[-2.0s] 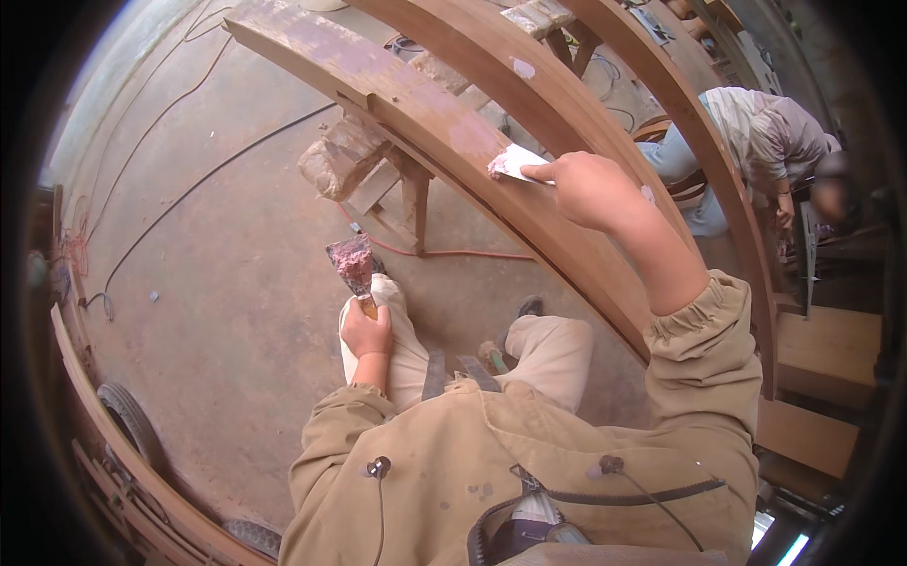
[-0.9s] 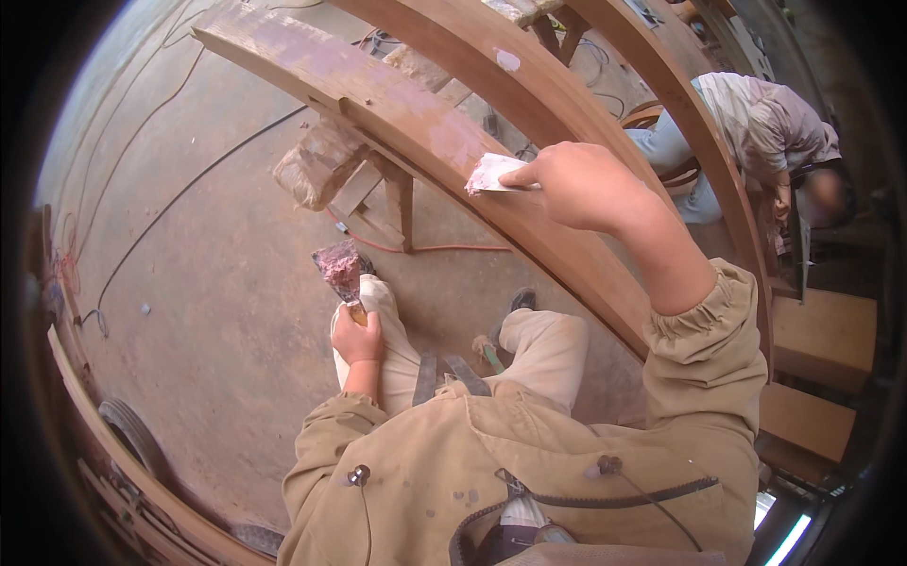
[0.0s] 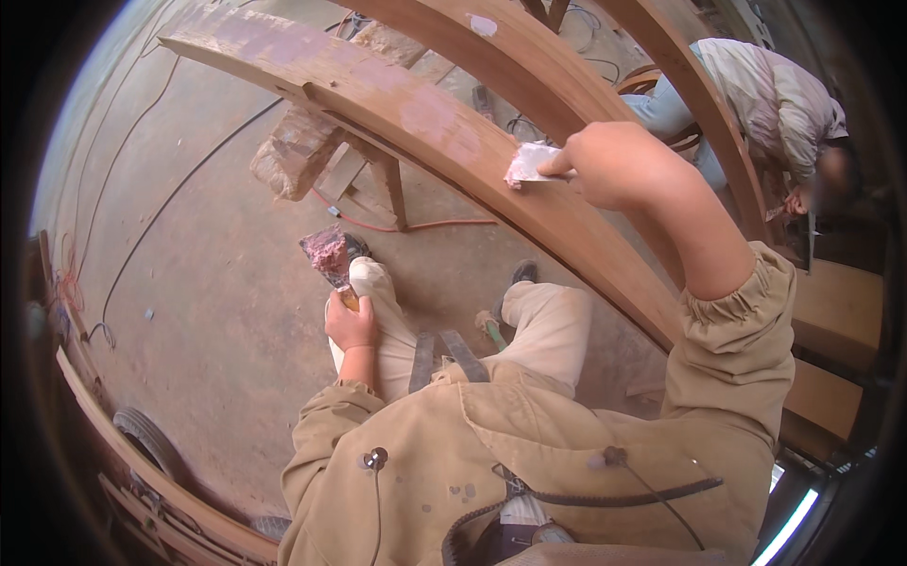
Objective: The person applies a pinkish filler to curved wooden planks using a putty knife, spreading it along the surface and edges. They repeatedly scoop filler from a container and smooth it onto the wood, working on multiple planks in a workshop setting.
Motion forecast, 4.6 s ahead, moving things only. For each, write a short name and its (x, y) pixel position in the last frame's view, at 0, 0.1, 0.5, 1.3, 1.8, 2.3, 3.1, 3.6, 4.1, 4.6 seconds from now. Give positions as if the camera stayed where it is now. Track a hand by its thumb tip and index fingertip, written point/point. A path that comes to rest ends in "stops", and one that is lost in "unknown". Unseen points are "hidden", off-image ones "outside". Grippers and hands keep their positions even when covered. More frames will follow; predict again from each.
shiny putty knife with wooden handle: (543, 163) (562, 173) (552, 193) (562, 185) (573, 160) (558, 176) (559, 178) (567, 193) (558, 192) (594, 215)
right hand: (599, 176)/(554, 173) (602, 189)/(566, 175) (582, 223)/(553, 199) (590, 210)/(563, 184) (592, 202)/(574, 174) (583, 218)/(560, 189) (593, 204)/(555, 187) (600, 224)/(568, 206) (591, 229)/(561, 206) (618, 248)/(592, 223)

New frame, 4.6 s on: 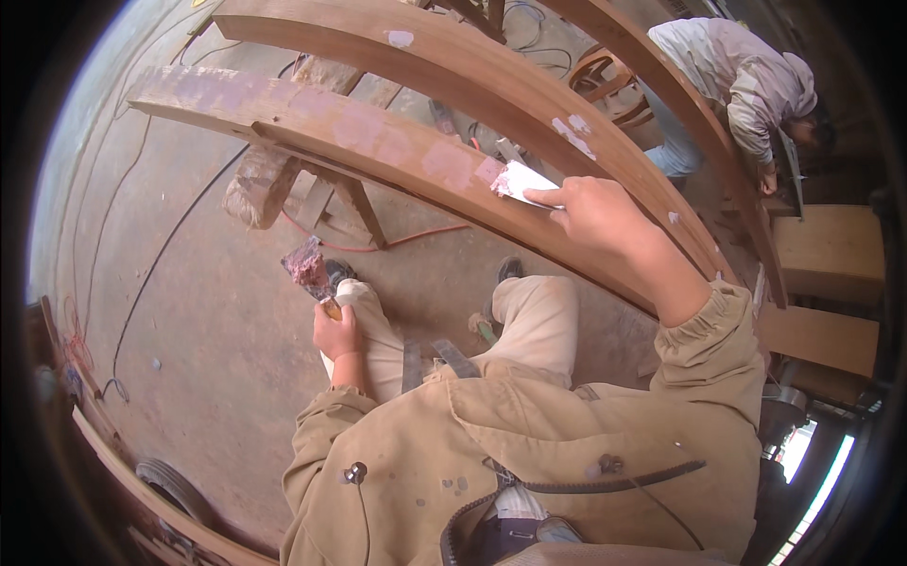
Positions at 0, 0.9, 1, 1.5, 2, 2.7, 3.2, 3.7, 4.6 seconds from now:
shiny putty knife with wooden handle: (530, 185) (561, 185) (542, 188) (533, 175) (545, 195) (549, 195) (578, 222) (594, 218) (571, 222)
wide dark scraper loaded with pink filler: (312, 276) (312, 276) (313, 273) (313, 272) (326, 261) stops
left hand: (344, 306)/(328, 305) (343, 304)/(330, 304) (343, 304)/(329, 303) (345, 303)/(331, 301) (356, 292)/(340, 289) stops
right hand: (561, 211)/(530, 194) (588, 206)/(561, 188) (572, 215)/(549, 195) (572, 192)/(537, 184) (592, 205)/(555, 202) (589, 215)/(555, 206) (608, 249)/(581, 233) (620, 232)/(590, 219) (603, 251)/(574, 235)

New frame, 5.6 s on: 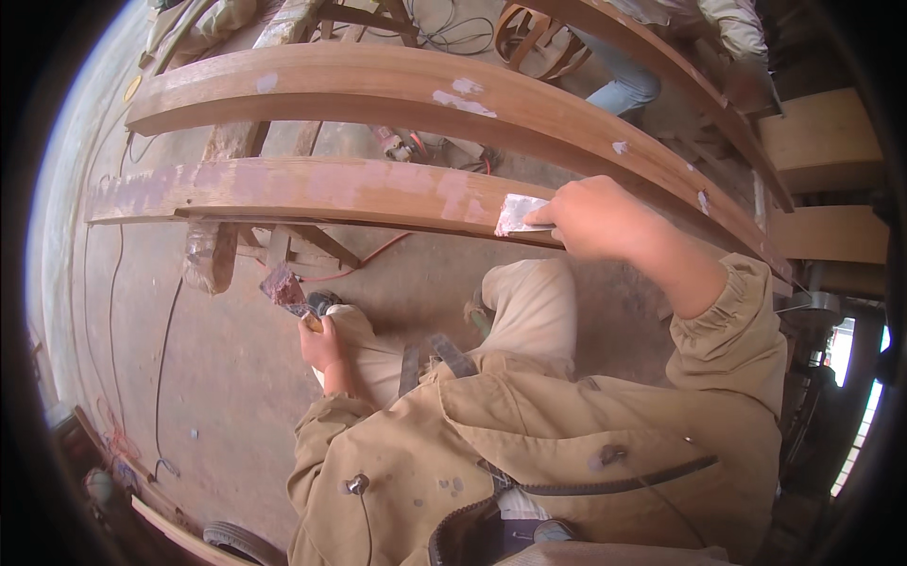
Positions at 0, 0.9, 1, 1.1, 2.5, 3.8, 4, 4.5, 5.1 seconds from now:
shiny putty knife with wooden handle: (529, 215) (509, 199) (507, 201) (528, 216) (531, 206) (531, 212) (507, 220) (556, 220) (560, 244)
right hand: (560, 227)/(530, 217) (550, 220)/(518, 206) (550, 226)/(520, 211) (558, 242)/(530, 223) (538, 233)/(521, 203) (538, 242)/(515, 210) (529, 249)/(506, 222) (572, 257)/(554, 221) (577, 267)/(555, 232)

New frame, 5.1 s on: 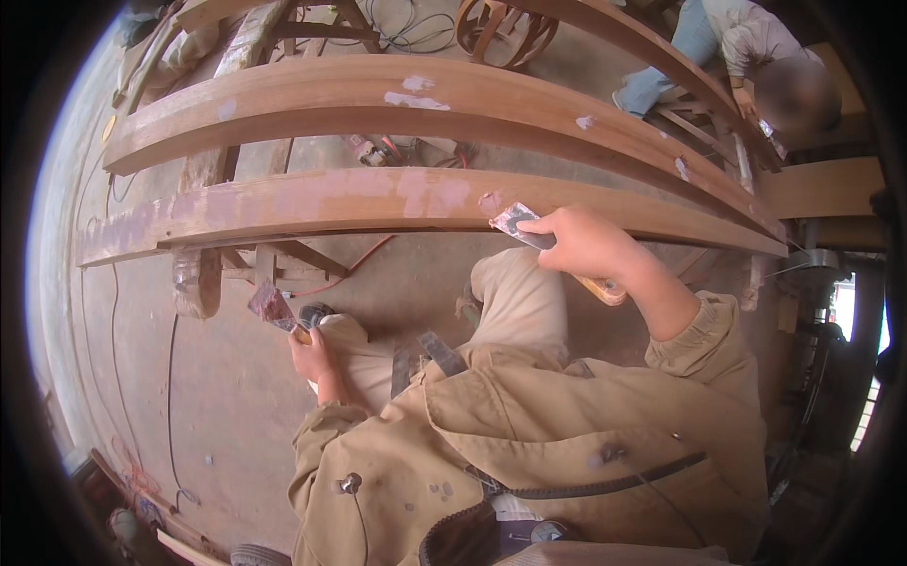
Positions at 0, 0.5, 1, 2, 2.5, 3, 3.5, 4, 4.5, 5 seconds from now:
shiny putty knife with wooden handle: (529, 228) (522, 209) (532, 214) (530, 216) (533, 207) (575, 218) (535, 209) (536, 221) (561, 209) (559, 231)
wide dark scraper loaded with pink filler: (278, 311) (277, 310) (278, 313) (276, 310) (276, 313) (272, 316) (267, 329) (243, 193) (290, 119) (297, 114)
left hand: (312, 326)/(297, 327) (312, 327)/(298, 328) (311, 328)/(297, 329) (310, 329)/(296, 329) (310, 329)/(296, 330) (308, 330)/(293, 331) (302, 341)/(294, 340) (303, 223)/(295, 231) (342, 163)/(332, 159) (345, 158)/(331, 158)
right hand: (548, 249)/(522, 217) (541, 239)/(517, 209) (557, 251)/(526, 224) (564, 243)/(513, 221) (562, 212)/(520, 206) (593, 222)/(564, 211) (536, 233)/(528, 202) (535, 230)/(530, 215) (553, 230)/(546, 207) (557, 246)/(549, 218)

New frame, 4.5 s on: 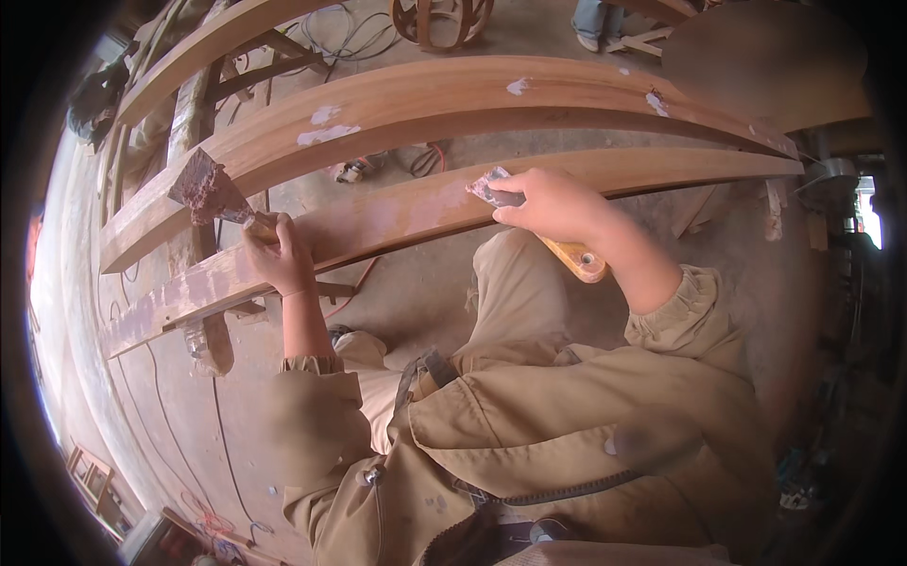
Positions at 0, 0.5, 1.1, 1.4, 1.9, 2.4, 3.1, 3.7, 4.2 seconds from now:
shiny putty knife with wooden handle: (506, 194) (511, 219) (500, 191) (516, 208) (518, 219) (526, 222) (505, 165) (533, 154) (545, 180)
right hand: (501, 222)/(492, 196) (509, 238)/(499, 207) (502, 215)/(494, 189) (523, 237)/(500, 208) (528, 241)/(506, 215) (537, 241)/(508, 212) (533, 171)/(499, 161) (542, 168)/(523, 159) (552, 196)/(534, 185)

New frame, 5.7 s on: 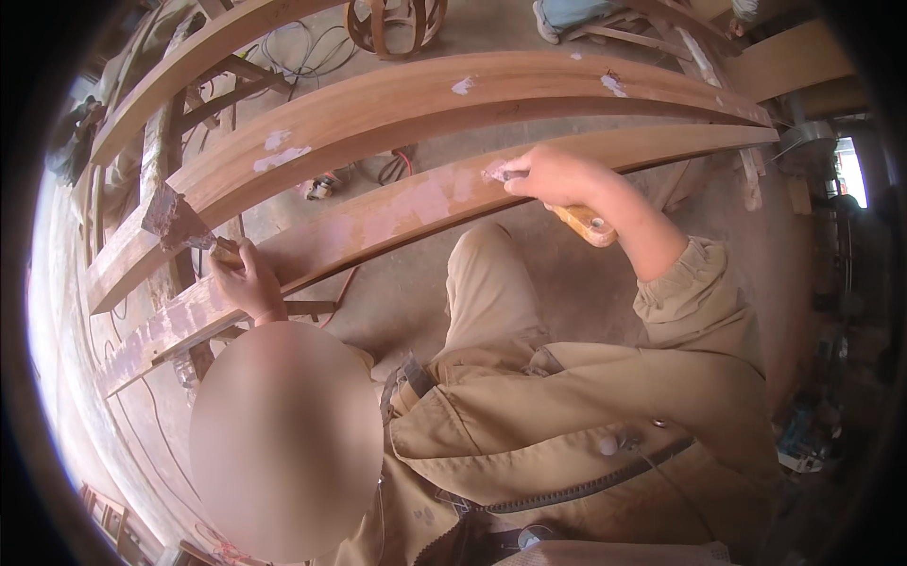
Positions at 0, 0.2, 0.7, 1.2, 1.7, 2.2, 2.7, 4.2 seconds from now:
shiny putty knife with wooden handle: (512, 175) (508, 185) (530, 206) (539, 169) (539, 178) (548, 203) (557, 184) (566, 158)
right hand: (512, 185)/(518, 186) (510, 196)/(512, 190) (529, 223)/(521, 196) (531, 184)/(524, 162) (532, 194)/(528, 173) (551, 225)/(536, 189) (561, 201)/(541, 188) (561, 171)/(558, 159)

